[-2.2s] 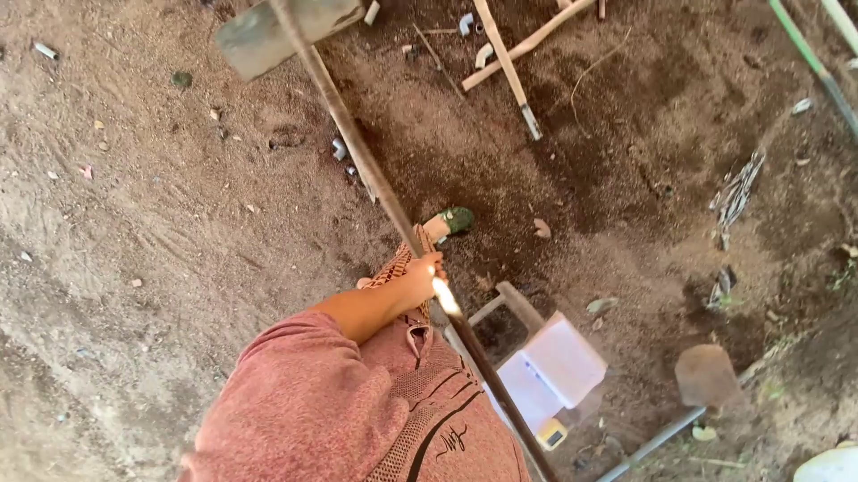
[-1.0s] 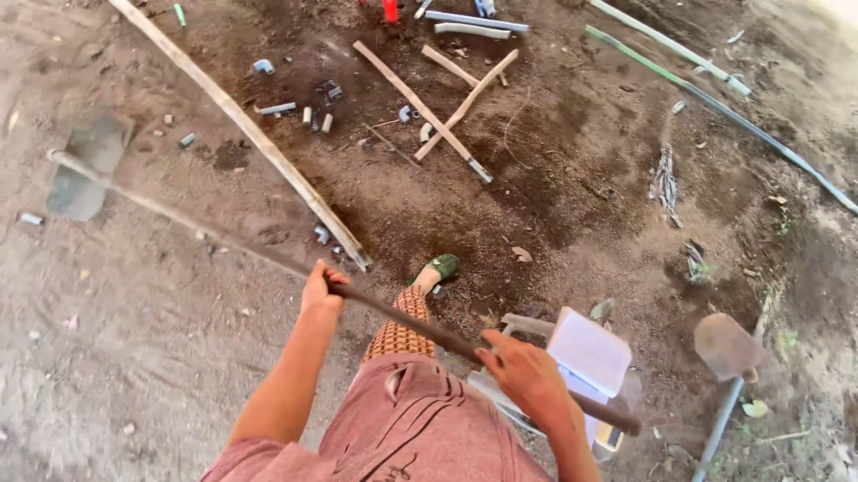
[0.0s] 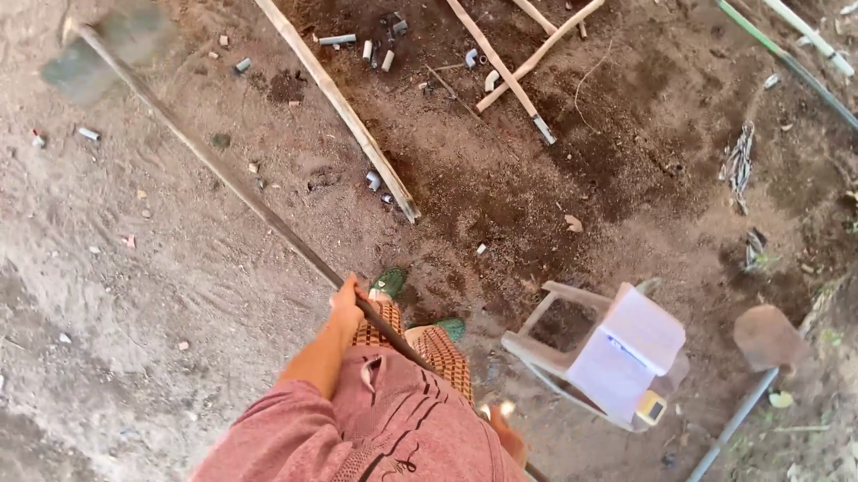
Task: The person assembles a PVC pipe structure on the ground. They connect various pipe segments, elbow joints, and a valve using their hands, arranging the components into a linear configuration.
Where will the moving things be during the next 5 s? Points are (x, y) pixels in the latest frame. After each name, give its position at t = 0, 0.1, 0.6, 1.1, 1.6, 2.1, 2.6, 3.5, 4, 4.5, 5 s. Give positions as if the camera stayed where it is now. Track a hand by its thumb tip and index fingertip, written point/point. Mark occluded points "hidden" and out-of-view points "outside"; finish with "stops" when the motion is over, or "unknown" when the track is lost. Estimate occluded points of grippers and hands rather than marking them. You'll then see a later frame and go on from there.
long-handled hoe with a wide blade: (275, 221) (256, 200) (252, 204) (267, 207) (260, 183) (240, 157) stops
left hand: (355, 271)/(360, 283) (338, 257)/(342, 269) (338, 255)/(346, 270) (294, 381)/(300, 391) (217, 354)/(224, 364) (154, 316)/(160, 319) (116, 320)/(120, 328) (192, 69)/(196, 71) (168, 64)/(170, 78) outside (212, 9)/(212, 13)
right hand: (464, 455)/(480, 439) (456, 424)/(472, 412) (416, 375)/(426, 366) (452, 379)/(461, 379) (470, 375)/(476, 359) (381, 328)/(383, 322) (378, 316)/(376, 312) (407, 145)/(400, 151) (388, 107)/(395, 120) (325, 22)/(338, 19) (311, 10)/(330, 1)

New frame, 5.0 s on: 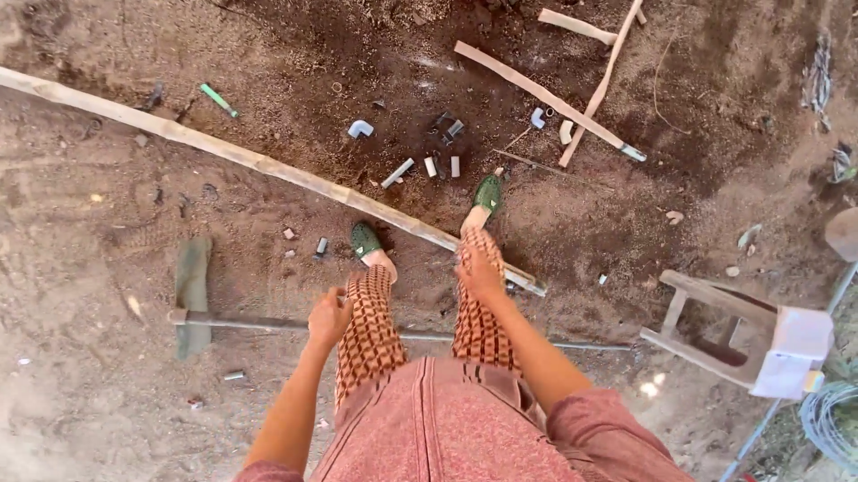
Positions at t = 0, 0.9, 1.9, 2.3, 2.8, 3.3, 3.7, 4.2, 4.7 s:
short grey PVC pipe piece: (397, 173) (398, 169) (366, 124) (432, 107) (703, 22) (618, 49) outside outside outside
grey PVC elbow joint: (361, 129) (361, 129) (371, 128) (454, 105) (777, 29) (685, 58) outside outside outside
small pale PVC pipe stub: (430, 166) (430, 166) (423, 190) (458, 217) (566, 197) (637, 242) (645, 159) outside hidden
small pale PVC pipe stub: (454, 166) (453, 160) (428, 198) (463, 223) (577, 202) (647, 245) (656, 163) outside outside
left hand: (352, 299)/(345, 294) (393, 177)/(389, 175) (364, 139)/(357, 132) (462, 124)/(457, 110) (743, 86)/(735, 33) (669, 68)/(607, 43) outside outside outside
right hand: (458, 260)/(466, 237) (450, 169)/(461, 166) (424, 205)/(428, 200) (450, 228)/(454, 226) (558, 208)/(563, 201) (625, 248)/(627, 252) (635, 175)/(630, 175) outside outside

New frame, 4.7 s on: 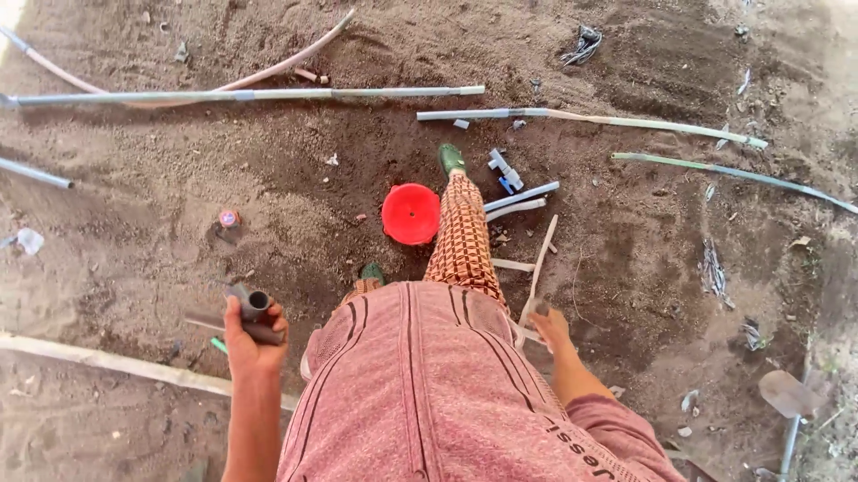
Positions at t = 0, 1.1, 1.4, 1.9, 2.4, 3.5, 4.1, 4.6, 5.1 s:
short grey PVC pipe piece: (231, 325) (381, 74) (420, 74) (388, 36) (388, 16) (419, 61) (443, 106) (432, 114) (449, 90)
grey PVC elbow joint: (251, 300) (397, 102) (421, 95) (398, 56) (395, 21) (426, 55) hidden hidden (441, 125)
small pale PVC pipe stub: hidden hidden hidden (438, 78) (455, 69) (473, 156) stops
small pale PVC pipe stub: (540, 308) (471, 105) (438, 104) (446, 92) (463, 76) (468, 163) stops
PVC tee with blue-handled valve: (505, 171) (505, 171) (505, 171) (505, 171) hidden (504, 177) (527, 186) (515, 171) (515, 171)
medium straight grey PVC pipe: (520, 197) (520, 197) (520, 197) (520, 197) (520, 197) (520, 197) (520, 197) (511, 210) (568, 169)
left hand: (229, 298)/(254, 299) (406, 82)/(400, 97) (426, 79)/(422, 84) (401, 33)/(405, 44) (397, 5)/(402, 8) (433, 52)/(427, 48) (437, 116)/(438, 114) (425, 130)/(422, 126) (453, 103)/(457, 98)
right hand: (528, 317)/(531, 320) (464, 98)/(465, 96) (437, 103)/(438, 104) (445, 92)/(443, 78) (462, 80)/(464, 76) (507, 185)/(512, 175) (525, 182)/(529, 187) (492, 210)/(495, 221) (560, 180)/(560, 191)

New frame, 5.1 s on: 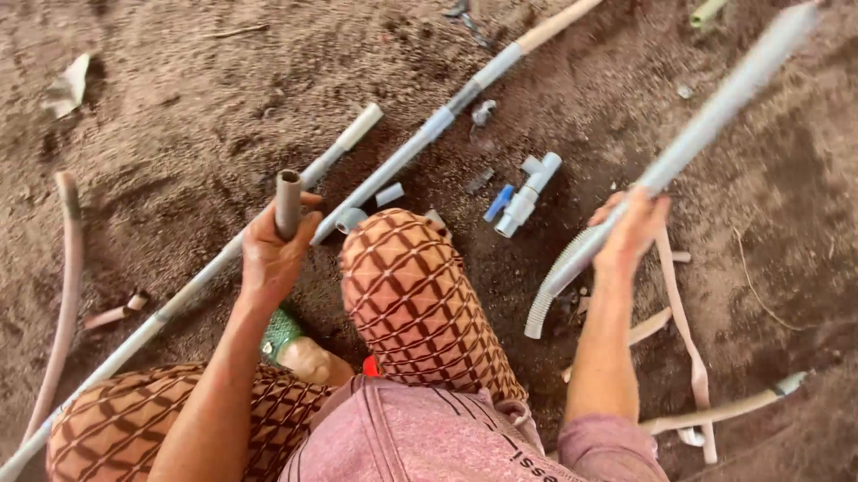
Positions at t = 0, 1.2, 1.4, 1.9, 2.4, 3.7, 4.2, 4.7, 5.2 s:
short grey PVC pipe piece: (287, 208) (210, 233) (203, 242) outside outside (24, 336) (167, 286) (230, 246) (283, 199)
PVC tee with blue-handled valve: (527, 194) (531, 163) (546, 126) (281, 102) (230, 203) (142, 261) (207, 258) (223, 269) (226, 258)
medium straight grey PVC pipe: (664, 167) (559, 232) (559, 232) (559, 232) (559, 232) (559, 232) (559, 232) (570, 210) hidden
short white corrugated hose: (563, 274) (530, 302) stops
left hand: (317, 222)/(316, 207) (225, 234)/(245, 227) (219, 235)/(238, 231) outside outside (111, 283)/(113, 224) (221, 228)/(199, 206) (246, 233)/(171, 178) (235, 237)/(173, 193)
right hand: (646, 187)/(653, 195) (532, 159)/(543, 155) (561, 124)/(552, 117) (260, 116)/(269, 83) (208, 211)/(192, 163) (126, 261)/(116, 218) (532, 193)/(548, 191) (566, 207)/(574, 214) (312, 212)/(294, 168)

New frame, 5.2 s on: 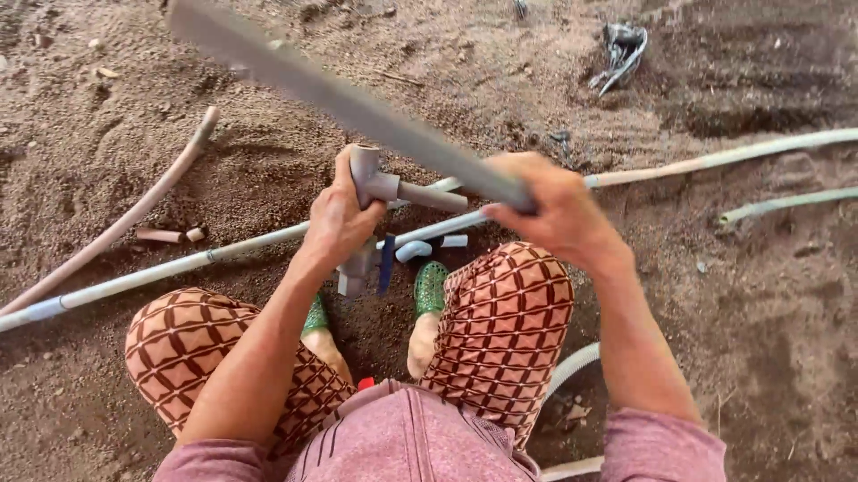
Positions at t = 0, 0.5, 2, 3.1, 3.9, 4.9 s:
short grey PVC pipe piece: (432, 198) (497, 188) hidden hidden (524, 272) (524, 272)
PVC tee with blue-handled valve: (363, 221) (306, 221) (283, 255) (297, 221) (253, 243) (214, 241)
medium straight grey PVC pipe: (389, 127) (465, 183) (368, 310) (425, 341) (492, 188) (401, 138)
left hand: (384, 208)/(355, 157) (316, 196)/(297, 158) (307, 188)/(313, 203) (316, 198)/(314, 208) (226, 152)/(241, 175) (192, 181)/(206, 220)
right hand: (482, 210)/(485, 176) (519, 218)/(519, 193) (586, 239)/(603, 218) (452, 278)/(438, 255) (348, 171)/(385, 160) (491, 193)/(478, 153)

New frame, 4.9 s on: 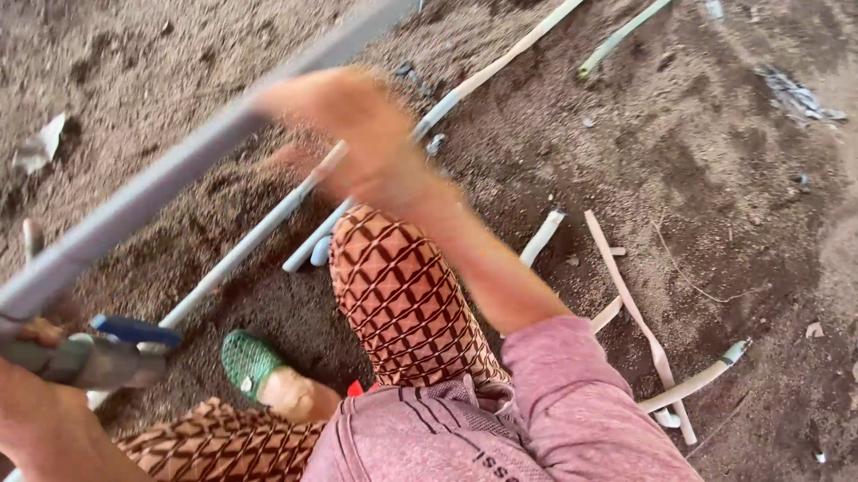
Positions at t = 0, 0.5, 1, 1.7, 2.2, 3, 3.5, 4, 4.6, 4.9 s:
PVC tee with blue-handled valve: (74, 359) (34, 379) (3, 395) outside outside outside outside outside stops
medium straight grey PVC pipe: (201, 154) (85, 185) outside (99, 213) (26, 240) (188, 355) (153, 396) (171, 377) stops
long patched blue-grey and cream pipe: (476, 80) (476, 80) (466, 71) (480, 66) (466, 77) (466, 77) (466, 77) (473, 74) (451, 96) (447, 99)
right hand: (280, 165)/(255, 131) (475, 250)/(473, 253) (375, 181)/(368, 172) (365, 180)/(360, 175) (190, 165)/(156, 72) (287, 286)/(283, 281) (249, 343)/(237, 328) (331, 232)/(313, 227) (311, 265)/(290, 258) (305, 260)/(283, 253)

